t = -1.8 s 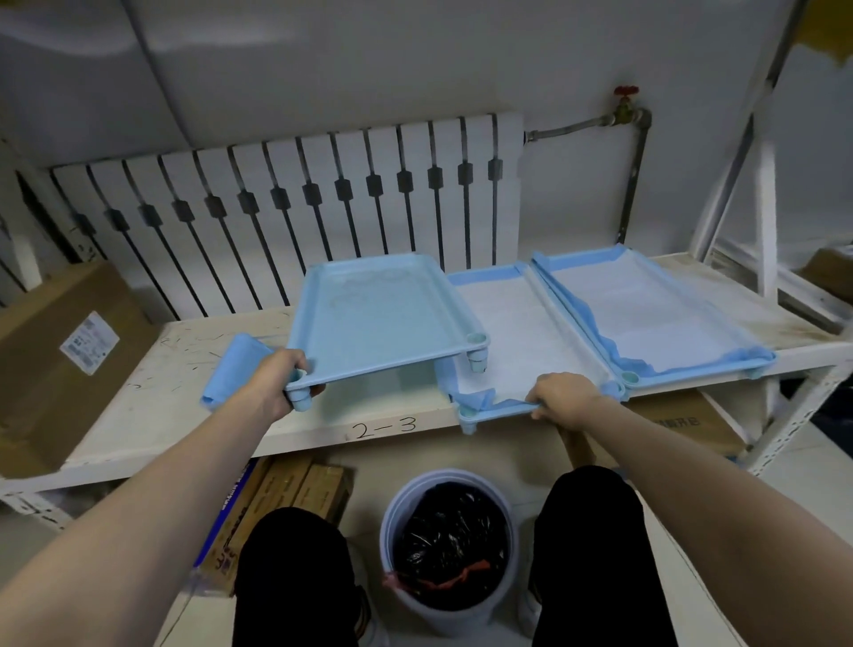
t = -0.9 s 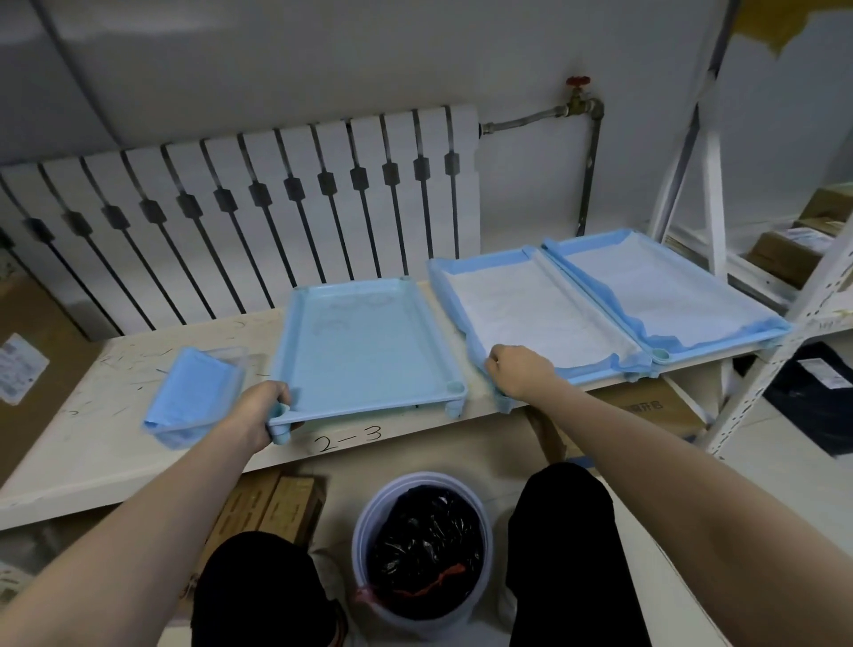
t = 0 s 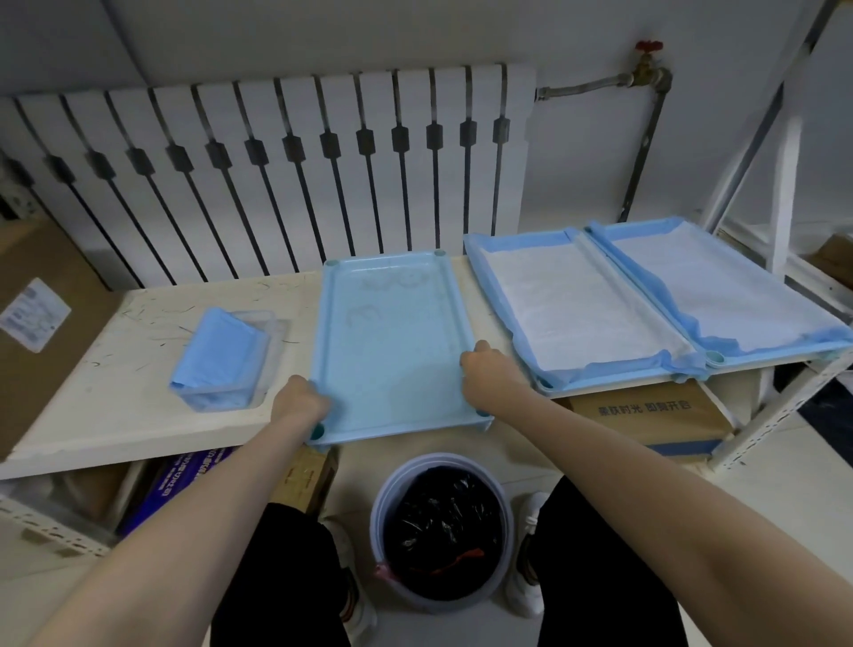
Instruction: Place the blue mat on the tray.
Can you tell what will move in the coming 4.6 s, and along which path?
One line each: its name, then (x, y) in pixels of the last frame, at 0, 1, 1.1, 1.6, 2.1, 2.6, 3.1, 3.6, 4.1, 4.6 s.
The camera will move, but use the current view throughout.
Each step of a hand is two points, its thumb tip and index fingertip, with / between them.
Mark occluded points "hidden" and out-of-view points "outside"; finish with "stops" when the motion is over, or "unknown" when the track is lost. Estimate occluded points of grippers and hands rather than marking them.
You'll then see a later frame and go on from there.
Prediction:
blue mat with white absorbent side: (219, 352) (228, 329) (229, 316) (344, 305) (380, 328) (389, 348) (375, 316) (405, 357) (393, 341) (374, 347)
left hand: (316, 401)/(309, 396) (212, 364)/(187, 353) (208, 352)/(186, 340) (312, 320)/(316, 306) (361, 346)/(346, 332) (387, 334)/(333, 289) (337, 274)/(339, 271) (410, 302)/(383, 305) (313, 323)/(318, 317) (338, 304)/(353, 301)
right hand: (477, 376)/(475, 375) (361, 393)/(349, 392) (357, 391)/(345, 391) (347, 315)/(347, 323) (424, 331)/(422, 334) (416, 314)/(411, 316) (439, 286)/(428, 297) (408, 309)/(400, 317) (471, 294)/(472, 287) (382, 355)/(413, 334)

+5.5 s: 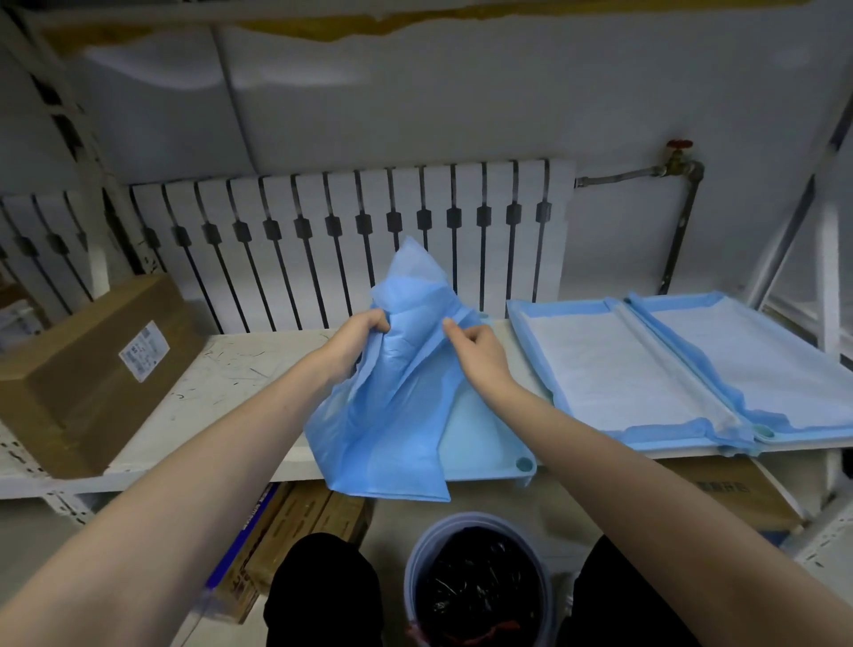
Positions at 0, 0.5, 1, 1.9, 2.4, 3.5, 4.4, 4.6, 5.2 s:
blue mat with white absorbent side: (397, 380) (405, 381) (461, 407) (471, 445) (420, 442) (395, 464) (404, 441) (396, 421) (455, 368)
left hand: (389, 334)/(394, 335) (375, 319)/(377, 318) (403, 302)/(407, 296) (477, 344)/(460, 365) (326, 354)/(322, 342) (352, 353)/(341, 341) (386, 307)/(378, 306) (384, 268)/(376, 267) (355, 181)/(363, 175)
right hand: (449, 326)/(469, 349) (497, 333)/(510, 336) (550, 365)/(559, 369) (486, 396)/(477, 402) (485, 423)/(467, 427) (382, 439)/(355, 441) (431, 408)/(423, 392) (423, 389)/(424, 366) (506, 410)/(505, 429)

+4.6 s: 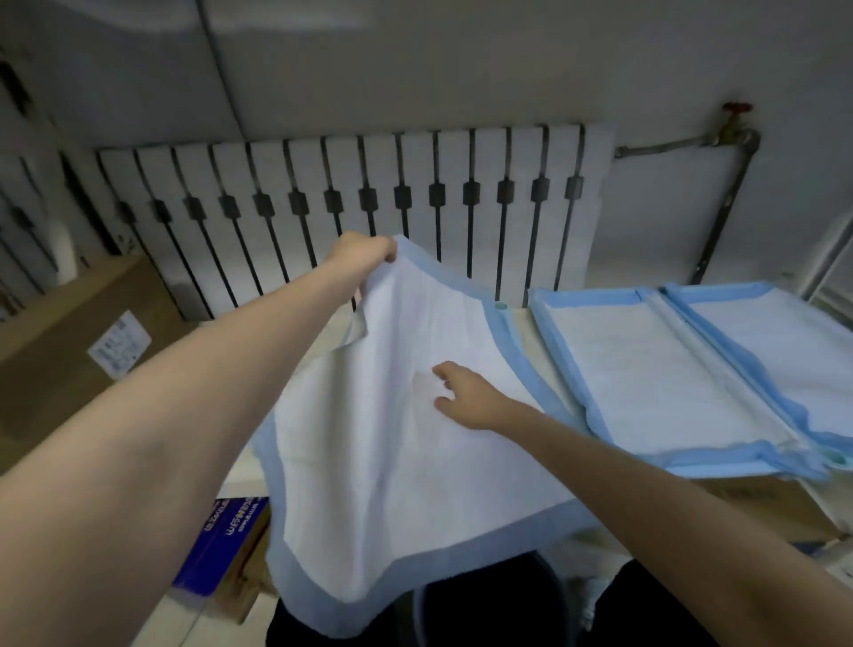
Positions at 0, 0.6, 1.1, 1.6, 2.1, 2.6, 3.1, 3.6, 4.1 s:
blue mat with white absorbent side: (407, 440) (482, 388) (405, 369) (402, 360) (393, 361) (421, 385) (435, 368) (454, 378) (445, 466)
left hand: (392, 256)/(381, 254) (357, 146)/(367, 138) (277, 201)/(257, 193) (219, 234)/(193, 248) (237, 197)/(213, 226) (417, 187)/(414, 193) (392, 241)/(361, 235) (334, 243)/(310, 247) (448, 302)/(440, 296)
right hand: (436, 398)/(437, 368) (536, 429)/(535, 451) (491, 444)/(476, 441) (551, 353)/(548, 342) (580, 354)/(575, 335) (443, 309)/(457, 275) (476, 272)/(478, 259) (538, 260)/(544, 264) (461, 289)/(442, 249)

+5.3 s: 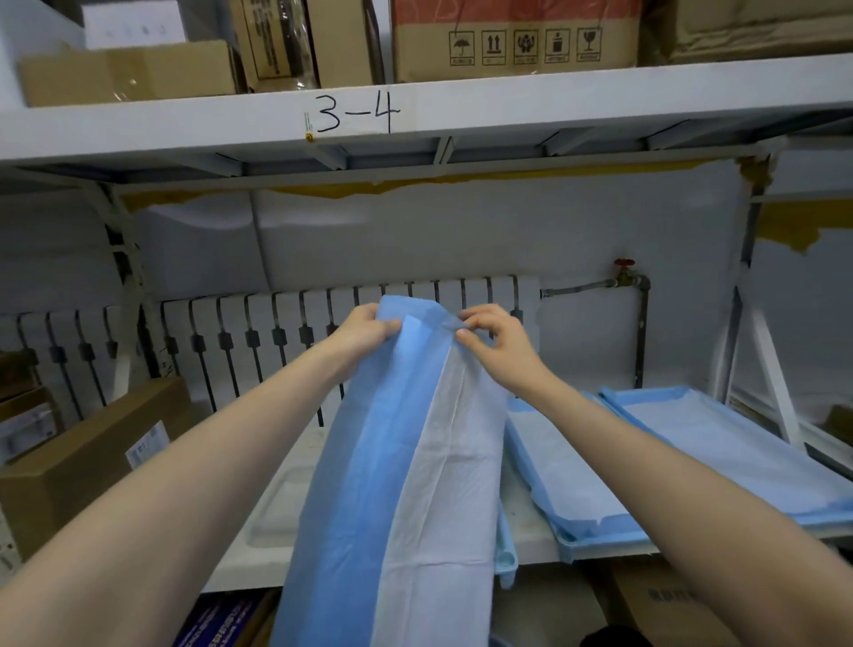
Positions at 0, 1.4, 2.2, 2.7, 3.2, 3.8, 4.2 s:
blue mat with white absorbent side: (407, 480) (423, 508) (418, 514) (390, 488) (424, 517) (437, 510) (407, 510)
left hand: (400, 327)/(409, 326) (422, 386)/(424, 378) (414, 392)/(407, 397) (368, 363)/(359, 366) (330, 384)/(309, 363) (405, 381)/(405, 380) (321, 378)/(317, 369)
right hand: (458, 332)/(455, 338) (426, 356)/(430, 358) (430, 390)/(430, 391) (492, 427)/(507, 422) (476, 395)/(472, 407) (447, 422)/(453, 434) (503, 463)/(514, 476)

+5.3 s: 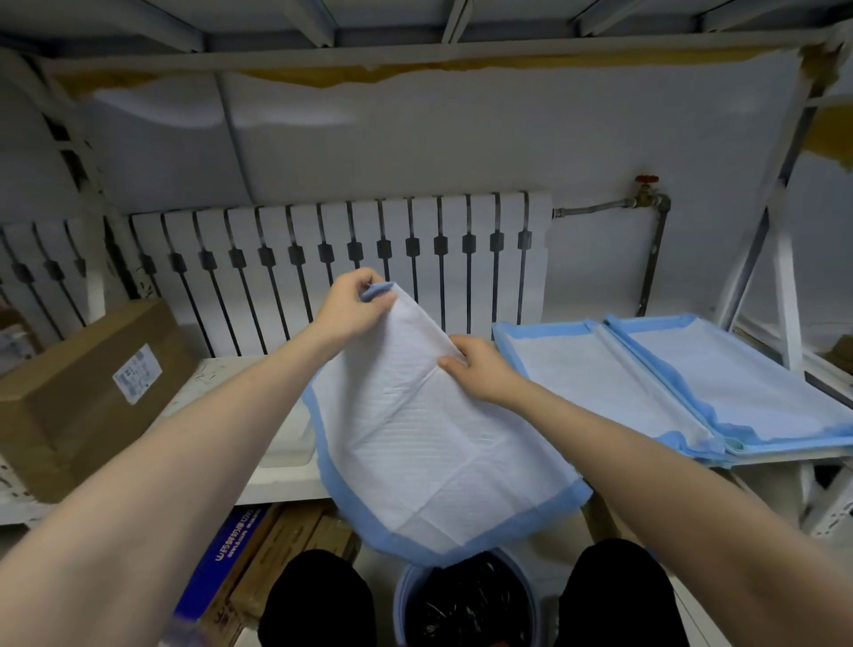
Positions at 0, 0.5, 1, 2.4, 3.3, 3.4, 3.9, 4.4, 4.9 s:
blue mat with white absorbent side: (426, 434) (439, 419) (423, 420) (421, 425) (422, 417) (422, 408) (417, 416) (419, 422) (416, 423)
left hand: (397, 294)/(390, 297) (347, 357)/(346, 355) (373, 309)/(385, 304) (369, 400)/(352, 387) (361, 393)/(361, 371) (361, 379)/(370, 357) (364, 399)/(361, 395) (368, 379)/(345, 364) (366, 361)/(357, 354)
right hand: (439, 357)/(437, 356) (478, 339)/(473, 342) (487, 357)/(477, 352) (476, 393)/(474, 394) (488, 391)/(483, 390) (487, 386)/(483, 379) (486, 400)/(483, 407) (475, 389)/(480, 379) (471, 366)/(458, 360)

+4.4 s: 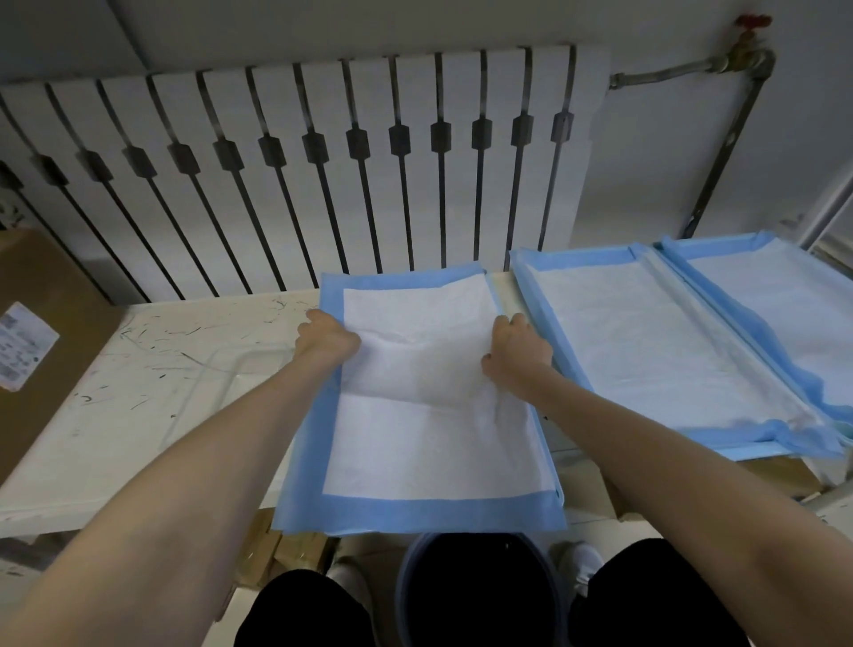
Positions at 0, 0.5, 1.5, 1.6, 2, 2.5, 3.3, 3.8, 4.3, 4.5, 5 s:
left hand: (346, 341)/(314, 319) (343, 314)/(330, 302) (347, 380)/(323, 355) (339, 399)/(312, 379) (338, 432)/(314, 413) (349, 404)/(339, 371) (382, 337)/(379, 318) (394, 321)/(394, 306) (398, 360)/(386, 295) (401, 357)/(386, 300) (370, 413)/(360, 385)
right hand: (493, 351)/(499, 338) (486, 317)/(468, 306) (497, 358)/(508, 330) (497, 379)/(516, 343) (536, 400)/(529, 394) (487, 391)/(478, 371) (461, 330)/(454, 313) (424, 317)/(407, 300) (462, 313)/(463, 314) (461, 342)/(466, 329) (462, 356)/(464, 323)

